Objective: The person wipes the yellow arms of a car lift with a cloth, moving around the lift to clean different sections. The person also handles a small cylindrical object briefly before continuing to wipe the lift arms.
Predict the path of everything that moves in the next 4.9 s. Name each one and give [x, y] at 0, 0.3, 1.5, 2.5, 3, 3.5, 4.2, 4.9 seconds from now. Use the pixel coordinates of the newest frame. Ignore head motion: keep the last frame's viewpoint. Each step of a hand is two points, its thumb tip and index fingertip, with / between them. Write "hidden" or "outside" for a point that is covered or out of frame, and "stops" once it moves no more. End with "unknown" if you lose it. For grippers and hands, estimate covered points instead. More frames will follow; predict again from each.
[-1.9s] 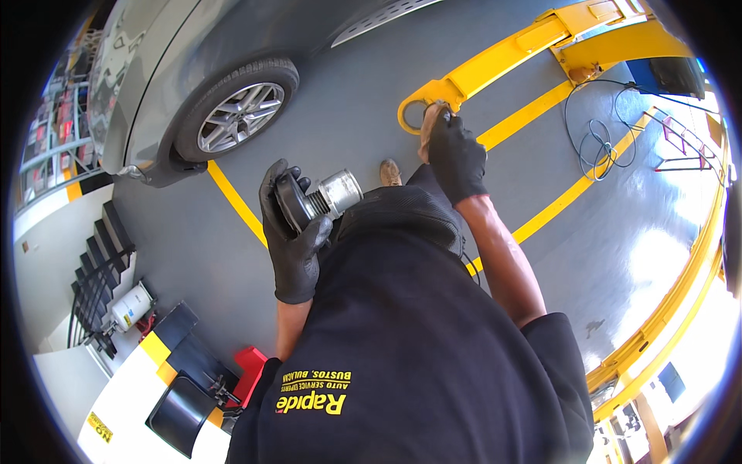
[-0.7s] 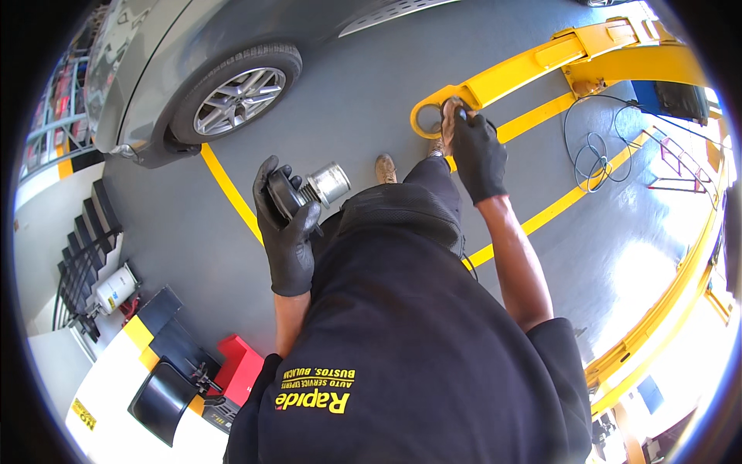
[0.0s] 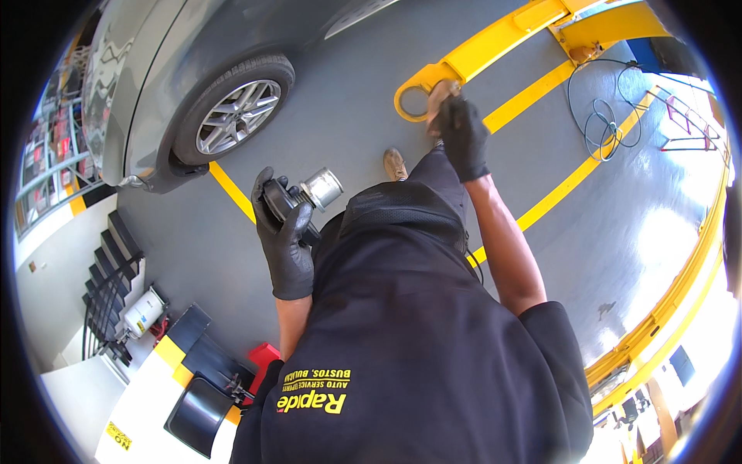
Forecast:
black round lift pad with silver cylindrical stem: [300, 202] [299, 199] [356, 149] [378, 110] [392, 96] [388, 112] [372, 127] [407, 114]
brown and black wiping cloth: [439, 102] [425, 107] [413, 78] [438, 109] [498, 145] [503, 123] [521, 78] [477, 28]
left hand: [302, 205]/[269, 171] [299, 203]/[266, 166] [378, 166]/[340, 109] [396, 134]/[368, 79] [411, 113]/[379, 67] [397, 93]/[363, 76] [358, 94]/[352, 99] [391, 92]/[390, 88]
right hand: [438, 112]/[443, 108] [431, 112]/[434, 111] [416, 75]/[421, 76] [450, 112]/[450, 104] [508, 149]/[512, 137] [511, 127]/[514, 117] [526, 85]/[531, 73] [477, 33]/[482, 25]

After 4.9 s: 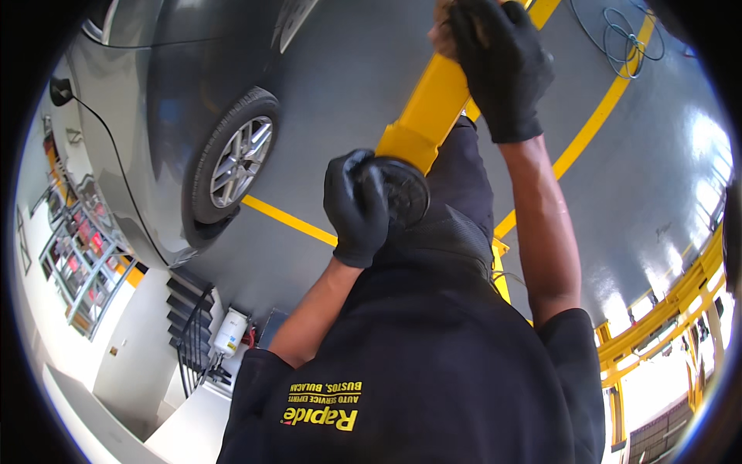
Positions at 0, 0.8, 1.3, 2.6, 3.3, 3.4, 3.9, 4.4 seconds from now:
brown and black wiping cloth: [445, 30] [449, 69] [452, 78] outside [457, 56] [456, 63] [471, 36] outside
left hand: [370, 169]/[367, 158] [389, 157]/[388, 143] [480, 16]/[489, 8] outside outside outside outside outside
right hand: [448, 38]/[451, 22] [453, 80]/[456, 64] [456, 86]/[470, 76] outside [456, 57]/[467, 45] [455, 60]/[468, 47] [478, 30]/[487, 21] [479, 6]/outside

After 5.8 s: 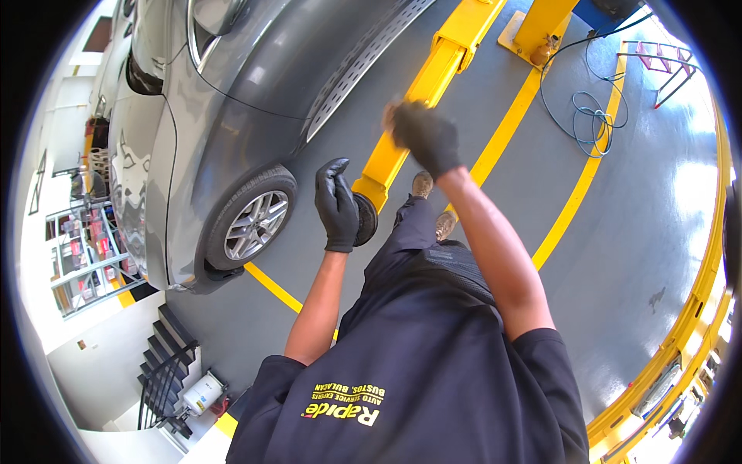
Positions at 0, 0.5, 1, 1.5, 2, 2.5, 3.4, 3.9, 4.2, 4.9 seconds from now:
brown and black wiping cloth: [394, 118] [405, 101] [425, 102] [432, 123] [410, 204] [303, 186] [400, 131] [415, 116] [444, 75] [421, 123]
left hand: [337, 178]/[342, 164] [343, 174]/[340, 150] [339, 173]/[341, 155] [350, 167]/[354, 150] [345, 175]/[356, 166] [291, 176]/[303, 172] [408, 146]/[403, 120] [422, 137]/[423, 99] [446, 104]/[449, 76] [427, 132]/[434, 109]
right hand: [394, 133]/[400, 126] [404, 109]/[411, 104] [424, 107]/[430, 108] [430, 126]/[432, 127] [411, 200]/[419, 173] [379, 192]/[380, 182] [350, 216]/[355, 199] [373, 233]/[375, 217] [376, 232]/[377, 218] [441, 81]/[453, 71]

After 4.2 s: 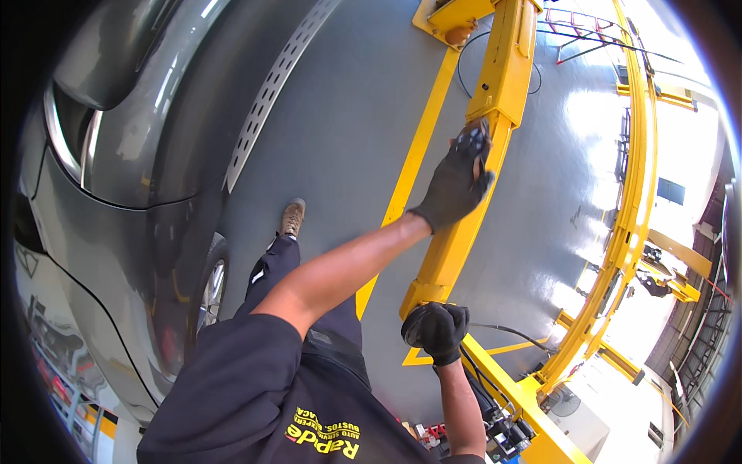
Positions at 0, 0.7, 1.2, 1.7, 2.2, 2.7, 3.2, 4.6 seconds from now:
brown and black wiping cloth: [478, 145] [449, 198] [487, 92] [484, 75] [491, 56] [495, 26] [490, 39] [484, 76]
left hand: [486, 184]/[485, 148] [463, 212]/[456, 176] [491, 93]/[490, 79] [485, 92]/[486, 73] [492, 78]/[496, 60] [499, 53]/[501, 34] [496, 55]/[500, 39] [474, 97]/[489, 96]
right hand: [427, 315]/[431, 306] [489, 165]/[500, 151] [477, 169]/[490, 155] [476, 177]/[484, 162] [539, 75]/[536, 71] [549, 83]/[536, 82] [547, 83]/[535, 82] [552, 105]/[545, 93]

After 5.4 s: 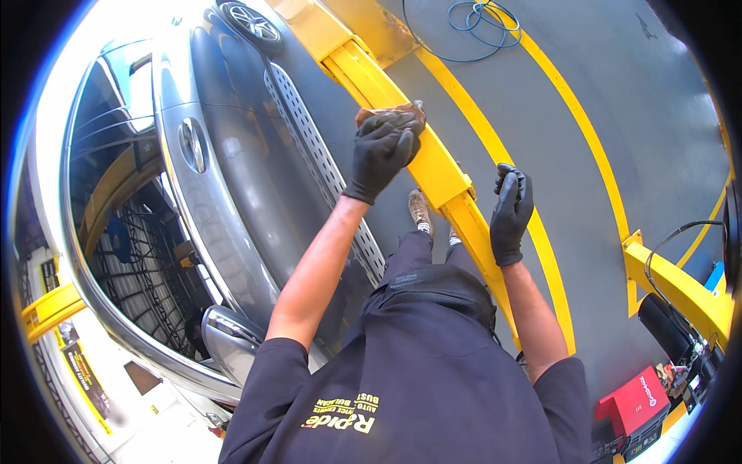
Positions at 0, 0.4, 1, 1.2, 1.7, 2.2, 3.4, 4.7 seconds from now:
brown and black wiping cloth: [392, 116] [394, 114] [442, 170] [412, 122] [401, 101] [446, 175] [418, 127] [458, 149]
left hand: [413, 142]/[418, 133] [411, 140]/[417, 134] [447, 193]/[451, 186] [424, 160]/[432, 152] [413, 122]/[420, 116] [421, 167]/[437, 167] [335, 170]/[353, 160] [330, 169]/[347, 160]
right hand: [510, 176]/[501, 169] [497, 178]/[490, 170] [491, 180]/[488, 171] [491, 181]/[488, 172] [494, 178]/[491, 169] [504, 163]/[486, 153] [425, 149]/[419, 142] [450, 158]/[461, 160]

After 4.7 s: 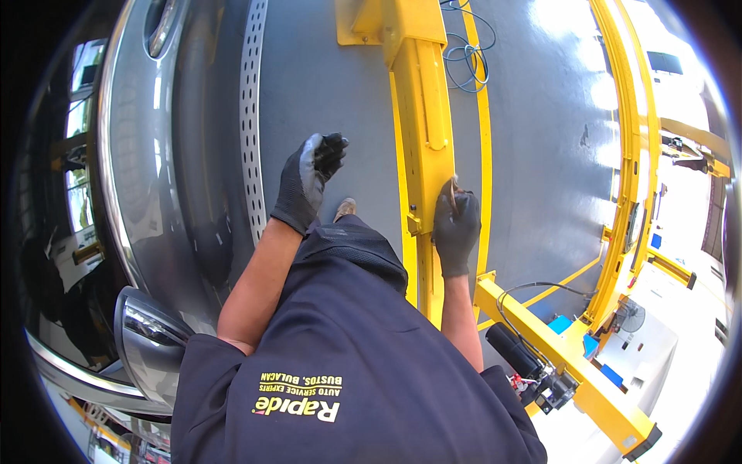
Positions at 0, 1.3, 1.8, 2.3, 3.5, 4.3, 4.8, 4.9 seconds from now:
brown and black wiping cloth: [454, 188] [439, 122] [432, 110] [400, 147] [438, 88] [435, 50] [437, 56] [437, 87]
left hand: [315, 137]/[337, 136] [303, 124]/[328, 122] [290, 122]/[316, 118] [372, 137]/[393, 142] [430, 112]/[443, 90] [436, 80]/[444, 75] [428, 68]/[430, 68] [433, 103]/[434, 104]
right hand: [445, 192]/[451, 197] [420, 122]/[418, 103] [425, 115]/[427, 103] [438, 143]/[424, 134] [451, 162]/[449, 155] [459, 170]/[460, 165] [453, 179]/[454, 173] [456, 180]/[456, 173]

